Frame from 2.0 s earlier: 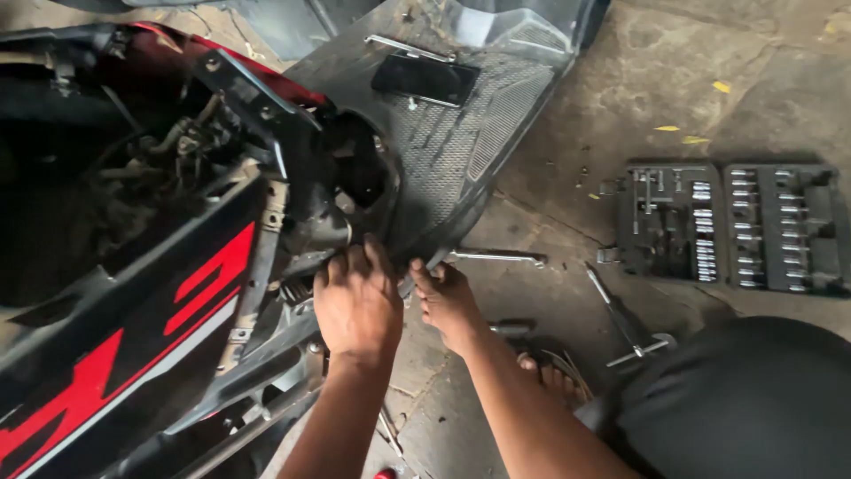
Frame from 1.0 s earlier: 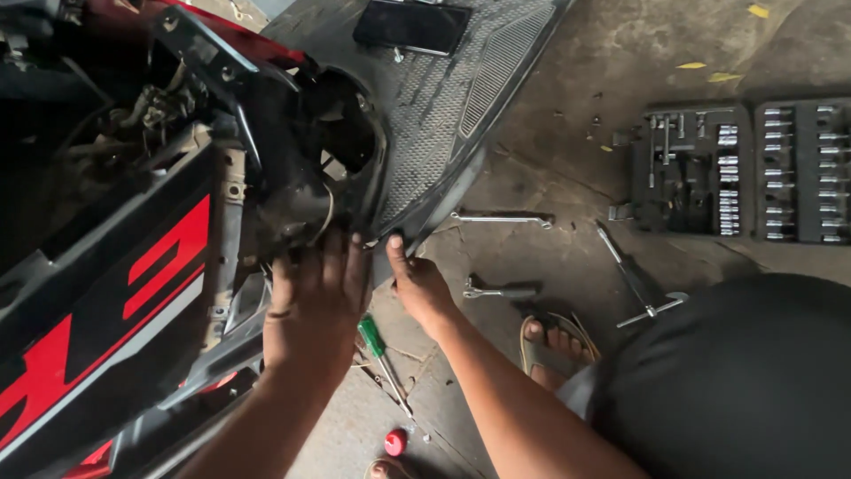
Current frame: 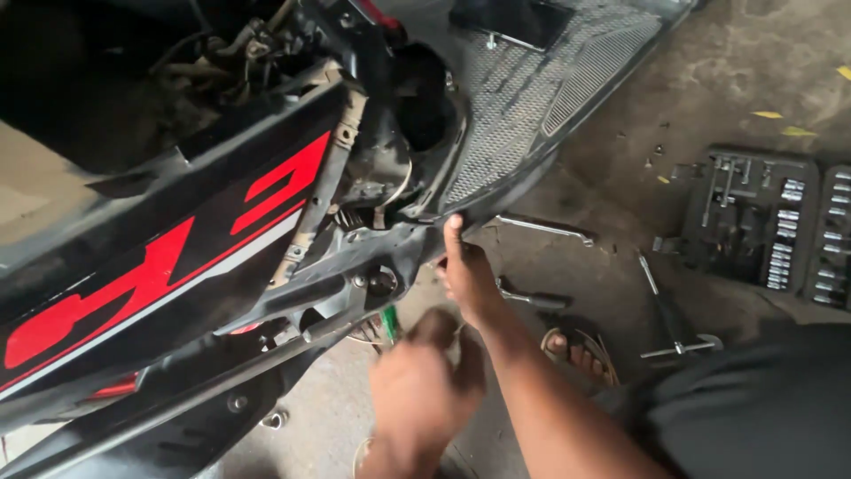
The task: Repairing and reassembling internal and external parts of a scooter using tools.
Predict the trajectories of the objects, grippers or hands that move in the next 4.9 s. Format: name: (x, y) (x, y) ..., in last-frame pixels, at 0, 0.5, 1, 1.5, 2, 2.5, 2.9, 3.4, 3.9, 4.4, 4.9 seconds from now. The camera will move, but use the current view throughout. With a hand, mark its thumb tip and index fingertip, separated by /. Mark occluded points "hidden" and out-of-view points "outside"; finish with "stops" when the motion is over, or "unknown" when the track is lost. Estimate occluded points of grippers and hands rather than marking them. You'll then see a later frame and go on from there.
grey plastic scooter side trim panel: (379, 253) (386, 246) (380, 241) (378, 250) (361, 246) (364, 252) (361, 261) (348, 262) (357, 258) (361, 258) (364, 255)
left hand: (466, 355)/(447, 295) (410, 284)/(421, 256) (348, 316)/(397, 265) (356, 290)/(396, 247) (325, 278)/(387, 224) (339, 272)/(396, 225) (334, 283)/(390, 226) (335, 281)/(372, 215) (339, 278)/(357, 218) (337, 279)/(356, 213) (347, 277)/(358, 216)
right hand: (455, 220)/(440, 267) (457, 211)/(445, 264) (459, 202)/(445, 249) (441, 213)/(469, 215) (418, 211)/(394, 180) (417, 227)/(394, 190) (408, 230)/(396, 214) (404, 243)/(387, 237) (413, 250)/(394, 230) (412, 254)/(394, 209) (420, 252)/(401, 210)

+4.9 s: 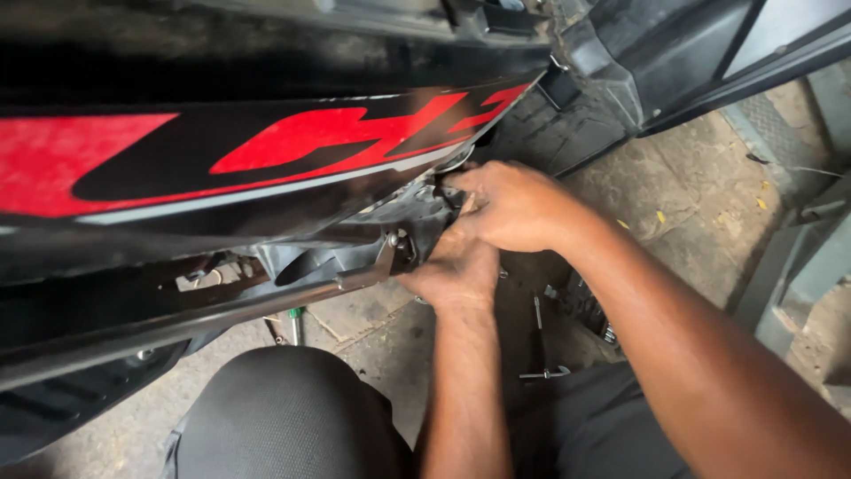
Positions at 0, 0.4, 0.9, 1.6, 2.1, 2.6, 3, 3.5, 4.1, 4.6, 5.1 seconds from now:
grey plastic scooter side trim panel: (406, 216) (407, 214) (408, 211) (406, 211) (401, 215) (397, 216) (408, 219) (404, 220) (413, 220) (415, 231) (409, 207)
left hand: (384, 232)/(417, 176) (386, 228)/(430, 166) (391, 230)/(445, 165) (389, 234)/(434, 177) (385, 240)/(430, 187) (396, 232)/(452, 182) (391, 238)/(419, 190) (390, 235)/(436, 179) (395, 243)/(466, 191) (397, 247)/(469, 209) (397, 314)/(395, 333)
right hand: (474, 231)/(451, 188) (478, 212)/(469, 205) (458, 217)/(458, 203) (446, 211)/(459, 202) (442, 215)/(453, 211) (434, 217)/(447, 211) (449, 211)/(459, 181) (446, 215)/(448, 187) (453, 216)/(448, 206) (458, 227)/(458, 210) (462, 207)/(460, 187)

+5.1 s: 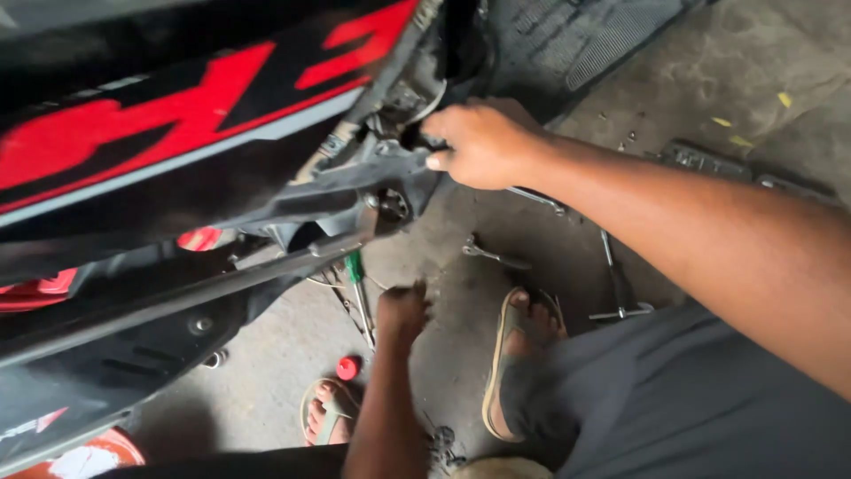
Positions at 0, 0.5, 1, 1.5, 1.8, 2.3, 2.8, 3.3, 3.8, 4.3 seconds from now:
grey plastic scooter side trim panel: (379, 177) (381, 178) (360, 186) (342, 186) (343, 190) (352, 186) (357, 189) (359, 189) stops
left hand: (422, 279)/(426, 297) (413, 317)/(414, 324) (476, 269)/(475, 270) (408, 195)/(410, 173) (406, 190)/(408, 172) (414, 187)/(417, 180) (415, 178)/(422, 169) (420, 177)/(423, 170) (422, 180)/(431, 173) (416, 179)/(423, 174)
right hand: (433, 165)/(432, 143) (432, 166)/(430, 141) (411, 170)/(403, 148) (405, 175)/(391, 157) (408, 173)/(402, 162) (410, 171)/(404, 169) (410, 167)/(396, 169) (408, 166)/(406, 177) (418, 168)/(419, 184) (417, 185)/(403, 173)

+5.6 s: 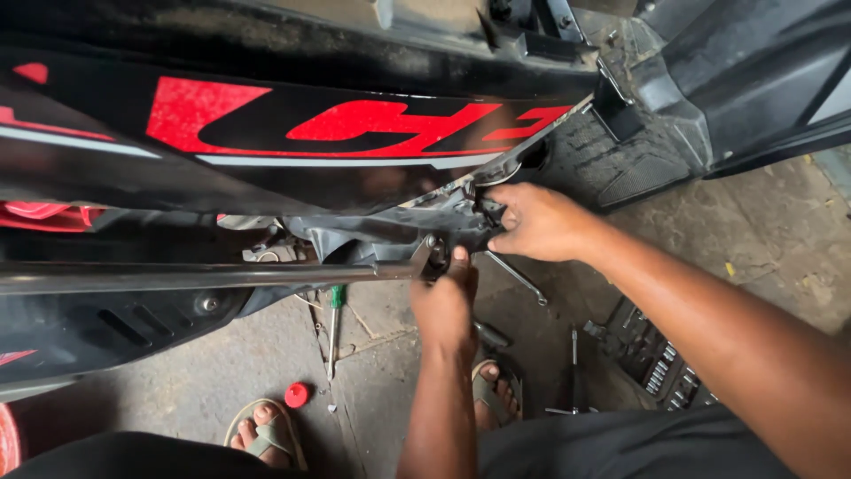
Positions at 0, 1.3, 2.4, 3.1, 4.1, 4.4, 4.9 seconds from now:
grey plastic scooter side trim panel: (436, 222) (429, 220) (434, 221) (432, 222) (423, 217) (413, 208) (413, 208)
left hand: (461, 250)/(446, 232) (464, 240)/(449, 228) (464, 236)/(454, 232) (463, 240)/(456, 234) (499, 345)/(456, 333) (473, 448)/(424, 392) (439, 466)/(396, 427)
right hand: (491, 248)/(482, 221) (477, 221)/(476, 197) (487, 220)/(493, 199) (479, 221)/(487, 196) (490, 229)/(498, 226) (483, 231)/(493, 224) (477, 250)/(490, 250)

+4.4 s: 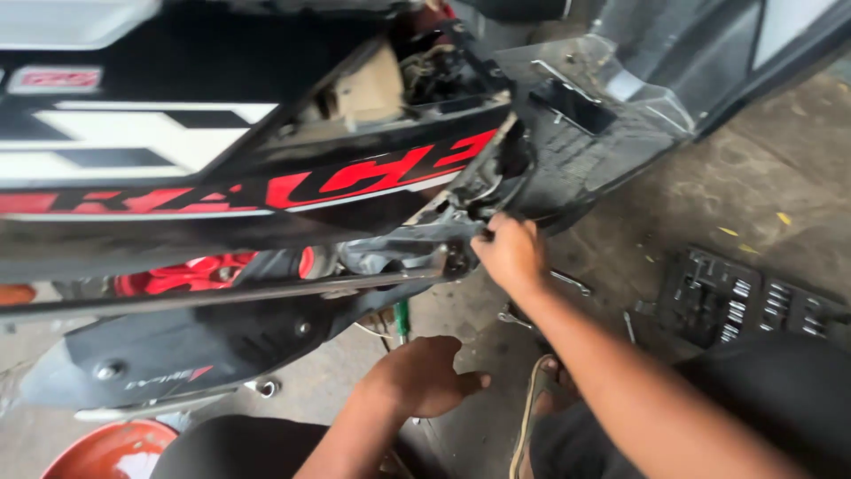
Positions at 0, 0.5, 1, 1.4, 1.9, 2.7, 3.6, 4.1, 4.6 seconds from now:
small black screw with clip: hidden hidden (472, 292) (458, 289) (466, 285) (462, 285) (481, 257) hidden hidden
left hand: (487, 382)/(453, 356) (470, 404)/(439, 388) (422, 291)/(423, 279) (433, 297)/(439, 284) (444, 299)/(451, 281) (450, 294)/(452, 286) (487, 261)/(479, 274) (474, 298)/(469, 309) (474, 298)/(468, 301)
right hand: (478, 232)/(486, 226) (480, 249)/(491, 247) (473, 304)/(466, 282) (472, 301)/(466, 280) (481, 295)/(478, 276) (478, 291)/(471, 282) (486, 270)/(483, 261) (504, 321)/(500, 319) (484, 323)/(481, 323)

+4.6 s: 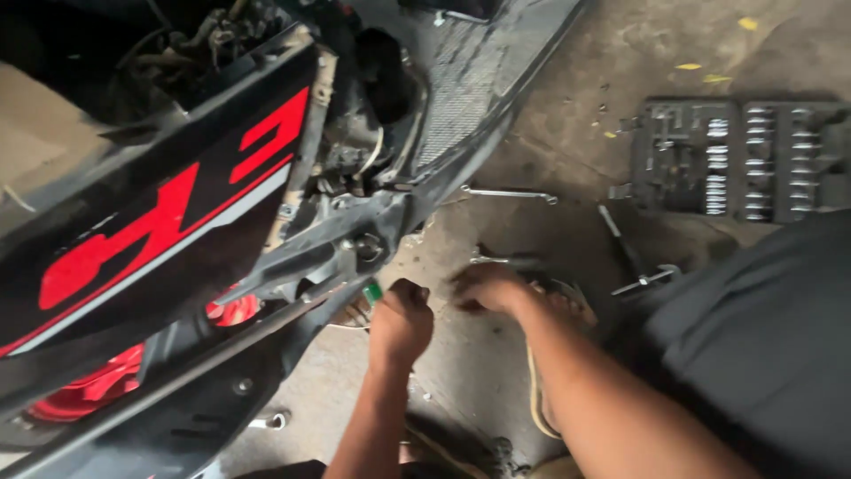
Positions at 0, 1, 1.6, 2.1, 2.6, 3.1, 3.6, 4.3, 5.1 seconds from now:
grey plastic scooter side trim panel: (362, 220) (303, 250) (307, 253) (285, 266) (371, 253) (361, 249) (354, 235) (367, 239) (377, 251)
left hand: (423, 289)/(419, 293) (396, 203)/(369, 183) (399, 191)/(378, 185) (373, 203)/(370, 189) (382, 201)/(359, 169) (399, 180)/(395, 153) (405, 181)/(398, 177) (421, 177)/(431, 160) (369, 212)/(392, 172)
right hand: (454, 299)/(452, 297) (430, 197)/(439, 201) (420, 200)/(431, 201) (420, 197)/(434, 200) (419, 200)/(423, 192) (412, 202)/(417, 193) (417, 196)/(430, 201) (418, 201)/(430, 201) (424, 198)/(432, 203)

